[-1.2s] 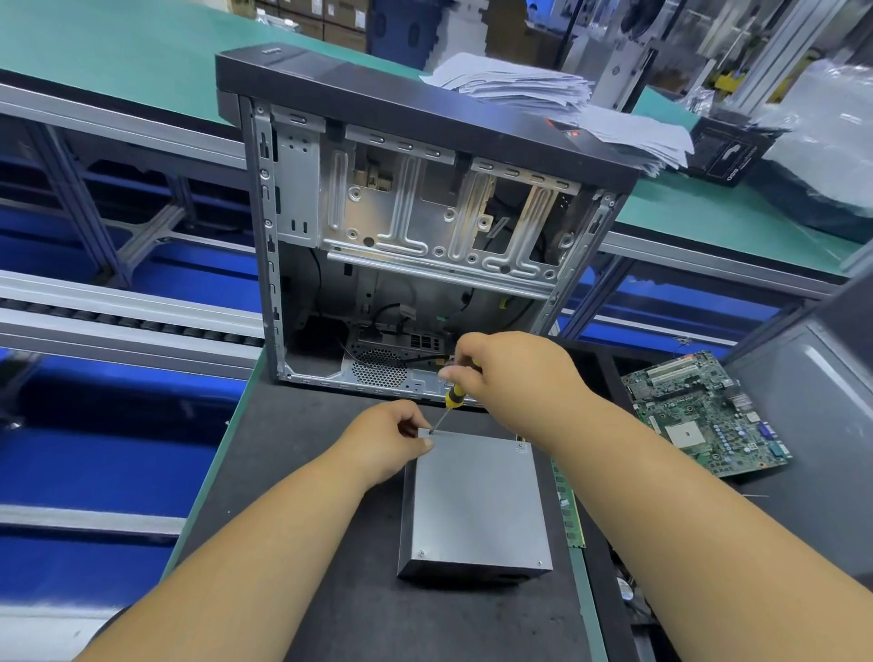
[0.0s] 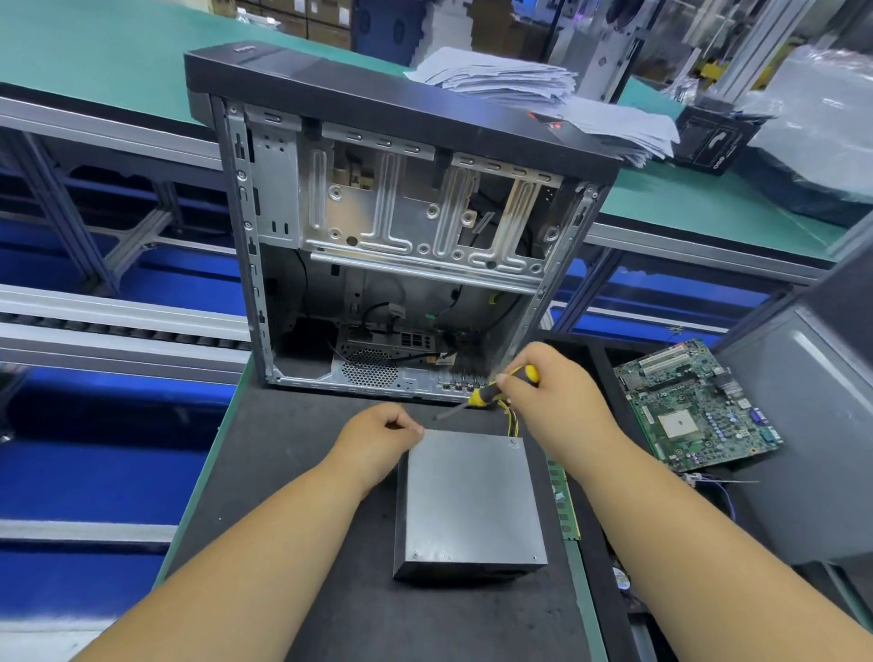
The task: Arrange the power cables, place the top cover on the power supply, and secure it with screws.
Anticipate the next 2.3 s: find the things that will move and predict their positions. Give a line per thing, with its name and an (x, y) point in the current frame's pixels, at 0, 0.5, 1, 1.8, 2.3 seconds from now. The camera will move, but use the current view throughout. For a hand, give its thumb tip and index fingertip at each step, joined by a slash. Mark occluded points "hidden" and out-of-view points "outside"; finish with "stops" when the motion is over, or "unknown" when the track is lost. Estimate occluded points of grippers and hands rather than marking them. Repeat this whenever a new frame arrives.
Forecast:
yellow and black screwdriver: (486, 394) (507, 413) (512, 416) (632, 518) (575, 556)
left hand: (419, 428)/(417, 435) (408, 427)/(417, 438) (419, 429)/(422, 434) outside outside
right hand: (500, 372)/(508, 383) (515, 440)/(515, 429) (504, 434)/(525, 448) (626, 533)/(619, 565) (562, 559)/(580, 587)

